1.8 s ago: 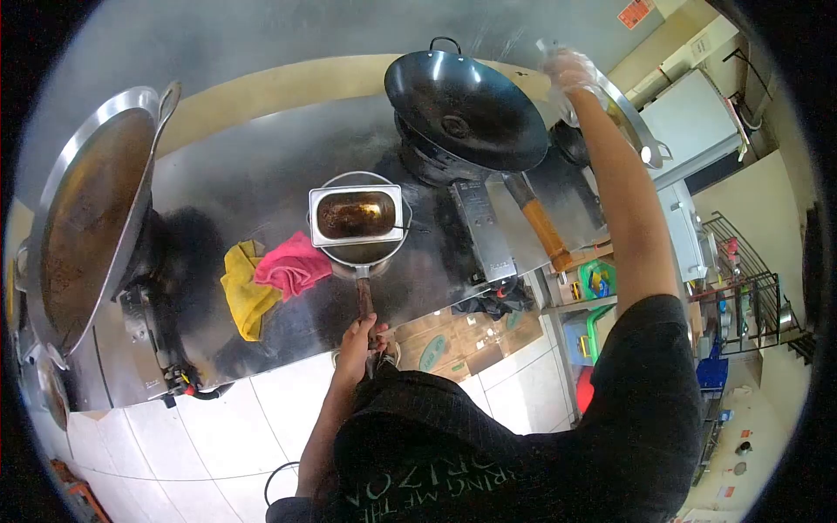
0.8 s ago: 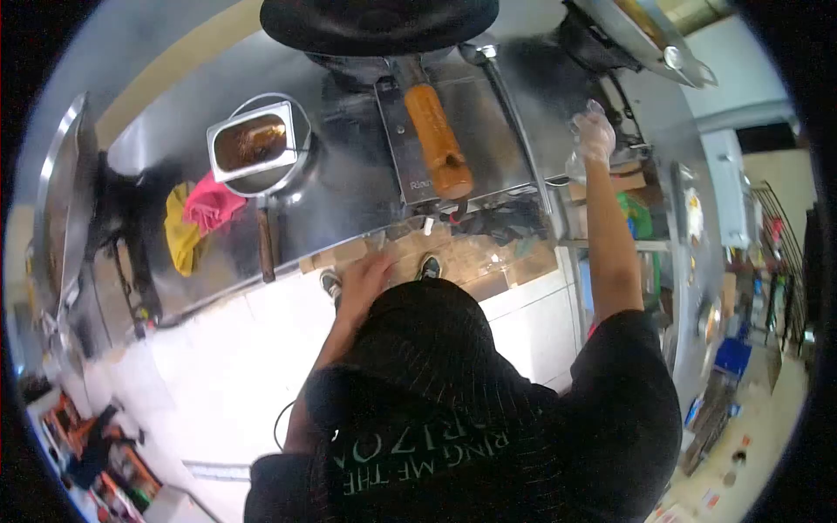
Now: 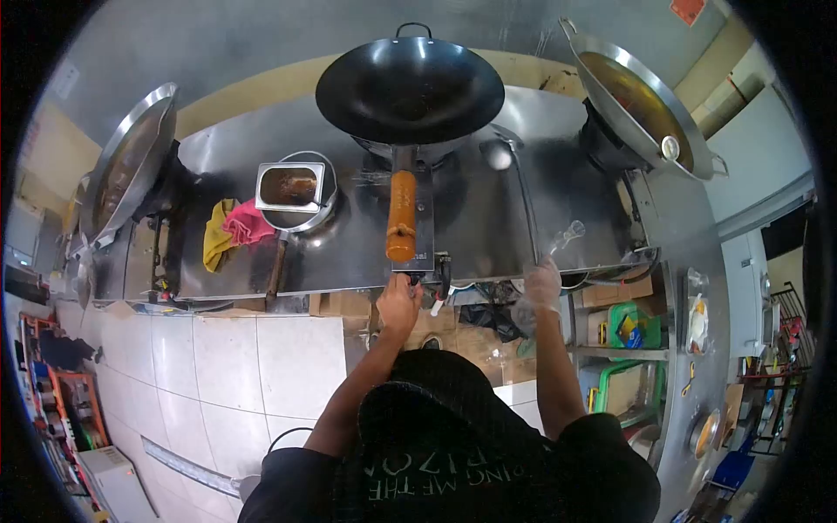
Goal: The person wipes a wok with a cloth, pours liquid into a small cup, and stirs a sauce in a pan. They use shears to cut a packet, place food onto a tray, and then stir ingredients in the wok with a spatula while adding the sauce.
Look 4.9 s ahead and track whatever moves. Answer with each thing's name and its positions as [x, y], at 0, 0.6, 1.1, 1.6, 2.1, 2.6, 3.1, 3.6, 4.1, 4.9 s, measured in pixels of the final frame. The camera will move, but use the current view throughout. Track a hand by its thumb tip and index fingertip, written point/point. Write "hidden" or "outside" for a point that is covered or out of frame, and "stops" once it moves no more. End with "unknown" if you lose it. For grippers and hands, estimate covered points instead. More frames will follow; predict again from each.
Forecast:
black wok with wooden handle: [409, 92] [409, 92] [409, 92] [409, 92] [409, 92] [409, 92] [403, 80] [391, 83] [361, 81] [381, 87]
long metal spatula: [523, 196] [474, 122] [416, 122] [473, 89] [451, 94] [438, 109] [422, 87] [502, 80] [461, 69] [455, 77]
left hand: [419, 288]/[407, 282] [368, 341]/[363, 336] [331, 336]/[328, 329] [320, 332]/[317, 325] [332, 330]/[329, 323] [382, 227]/[415, 239] [438, 219]/[439, 229] [431, 221]/[429, 224] [399, 213]/[396, 217] [424, 195]/[423, 204]
right hand: [530, 266]/[527, 267] [533, 128]/[554, 167] [443, 134]/[504, 160] [506, 120]/[550, 130] [510, 120]/[532, 122] [522, 128]/[510, 116] [480, 96]/[530, 118] [552, 92]/[589, 101] [522, 68]/[567, 89] [511, 93]/[541, 94]

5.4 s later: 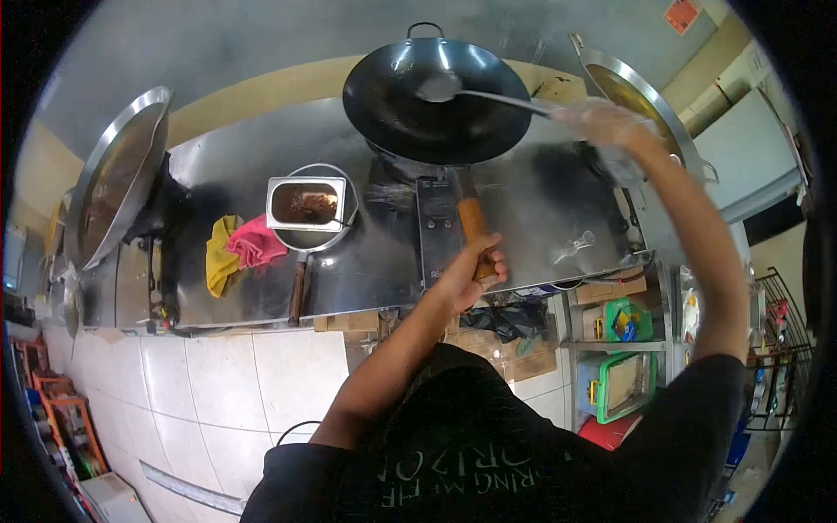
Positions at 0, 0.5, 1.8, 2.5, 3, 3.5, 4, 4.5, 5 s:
black wok with wooden handle: [437, 102] [452, 157] [429, 103] [439, 92] stops
long metal spatula: [506, 101] [516, 94] [541, 105] [517, 159] [506, 156] stops
left hand: [495, 239]/[494, 241] [362, 339]/[422, 317] [483, 223]/[492, 240] [426, 390]/[429, 377] [404, 338]/[400, 357] [457, 294]/[456, 285] [382, 326]/[395, 314] [383, 314]/[399, 309] [413, 305]/[405, 288]
right hand: [561, 125]/[585, 131] [574, 128]/[590, 123] [606, 154]/[610, 132] [528, 182]/[542, 175] [568, 259]/[571, 252] [447, 294]/[431, 298] [444, 297]/[439, 303] [454, 292]/[435, 303] [470, 298]/[453, 304]

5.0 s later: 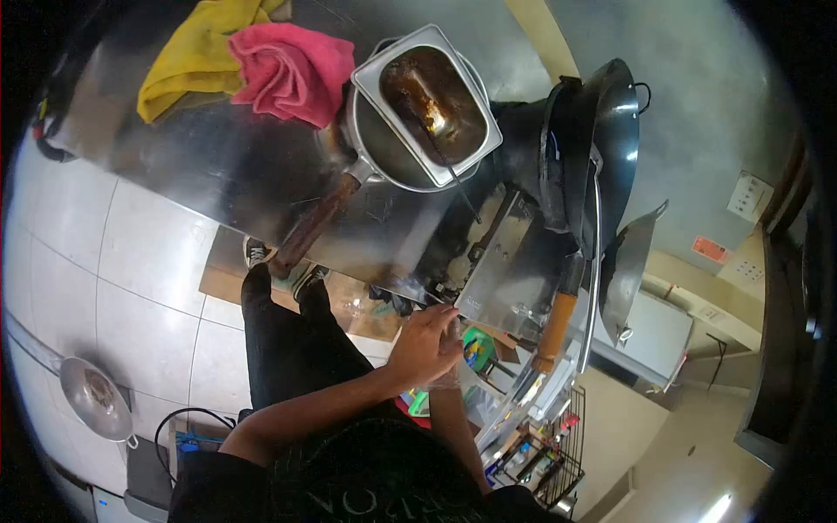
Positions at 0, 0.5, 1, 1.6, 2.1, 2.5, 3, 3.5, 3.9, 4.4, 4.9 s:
yellow-handled scissors: hidden hidden [520, 432] [521, 428] [513, 427] [508, 432] [522, 422] [525, 412] [525, 415] [524, 414] [503, 427]
left hand: [458, 339]/[454, 310] [460, 389]/[437, 398] [460, 392]/[444, 401] [523, 409]/[520, 406] [528, 424]/[528, 419] [520, 413]/[522, 407] [530, 403]/[528, 400] [531, 407]/[530, 403] stops
right hand: [455, 318]/[438, 313] [428, 376]/[425, 377] [460, 425]/[454, 422] [514, 418]/[508, 422] [504, 426]/[501, 428] [506, 435]/[500, 428] [526, 422]/[522, 418] [530, 415]/[526, 412] [532, 418]/[527, 417] [532, 420]/[527, 417] [517, 428]/[512, 427]

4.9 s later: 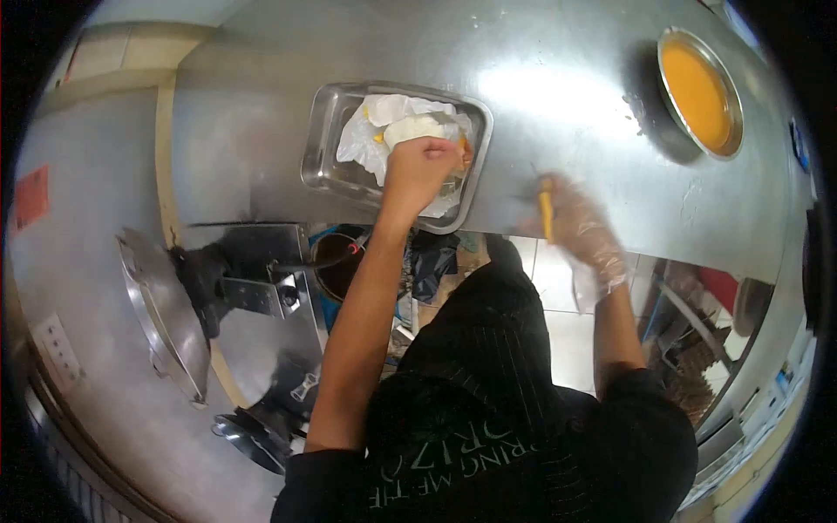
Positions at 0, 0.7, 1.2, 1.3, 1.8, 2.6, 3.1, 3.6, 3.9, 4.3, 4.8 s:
yellow-handled scissors: [545, 209] [580, 150] stops
steel tray with rice on a wrapper: [396, 156] [396, 152] [388, 255] [384, 302] [417, 472] [387, 479] [374, 471] [367, 470] [356, 462] stops
small orange-brown sauce packet: [463, 156] [339, 459] stops
left hand: [456, 153]/[449, 150] [301, 145]/[302, 150] [310, 297]/[322, 287] [327, 352]/[336, 341] [422, 498]/[427, 488] [388, 506]/[391, 500] [350, 483]/[356, 473] [338, 484]/[344, 480] [333, 482]/[340, 479] [334, 482]/[340, 481] [341, 492]/[342, 490]
right hand: [521, 220]/[540, 187] [511, 146]/[489, 154] [485, 190]/[473, 199] [459, 257]/[446, 246] [389, 470]/[396, 461] [382, 473]/[374, 468] [378, 471]/[372, 465] [371, 470]/[369, 466] [355, 461]/[355, 455] [298, 501]/[288, 501] [292, 478]/[285, 466]

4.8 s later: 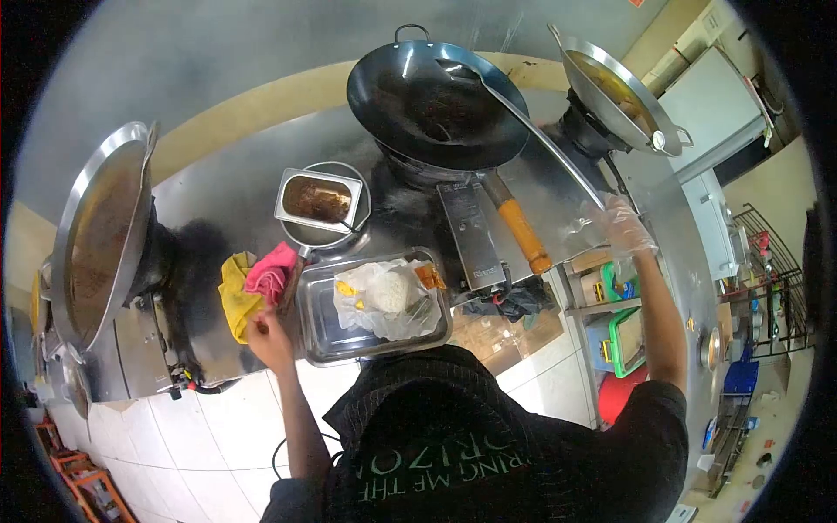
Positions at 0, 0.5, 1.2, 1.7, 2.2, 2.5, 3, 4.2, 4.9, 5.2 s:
long metal spatula: [536, 133] [535, 138] [546, 150] [551, 157] [546, 174] [530, 194] hidden [517, 216] stops
metal sauce spoon: [347, 226] [347, 226] [347, 226] [347, 226] [347, 226] [347, 226] [340, 213] [341, 198] [325, 201] [347, 203]
left hand: [277, 306]/[276, 307] [563, 240]/[562, 243] [521, 285]/[525, 302] [391, 359]/[387, 383] [388, 384]/[387, 413] [340, 366]/[346, 395] [244, 272]/[254, 280] [288, 312]/[282, 307] stops
right hand: [587, 208]/[593, 198] [584, 222]/[581, 223] [580, 233]/[580, 243] [584, 232]/[570, 256] [550, 227]/[556, 232] [544, 244]/[555, 243] [331, 230]/[340, 214] [325, 204]/[327, 198] [324, 197]/[324, 197] [357, 207]/[352, 205]

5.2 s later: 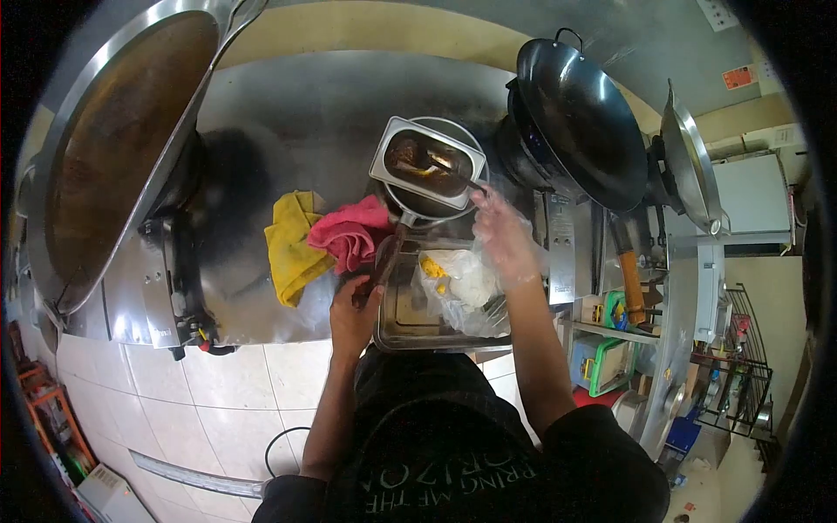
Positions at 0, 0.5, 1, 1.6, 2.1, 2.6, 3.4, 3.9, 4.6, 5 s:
metal sauce spoon: [458, 177] [458, 179] [460, 183] [581, 115] [597, 140] [598, 142] [459, 184] [633, 130] [596, 127] [594, 133]
left hand: [379, 290]/[367, 279] [380, 291]/[368, 279] [380, 291]/[367, 281] [327, 307]/[324, 298] [310, 331]/[306, 325] [308, 333]/[307, 328] [303, 352]/[300, 343] [320, 365]/[317, 359] stops
right hand: [493, 196]/[482, 188] [492, 203]/[480, 197] [491, 206]/[478, 199] [624, 179]/[616, 174] [629, 142]/[623, 142] [629, 151]/[625, 147] [499, 207]/[489, 207] [672, 152]/[657, 148] [630, 128]/[622, 134] [619, 134]/[616, 131]

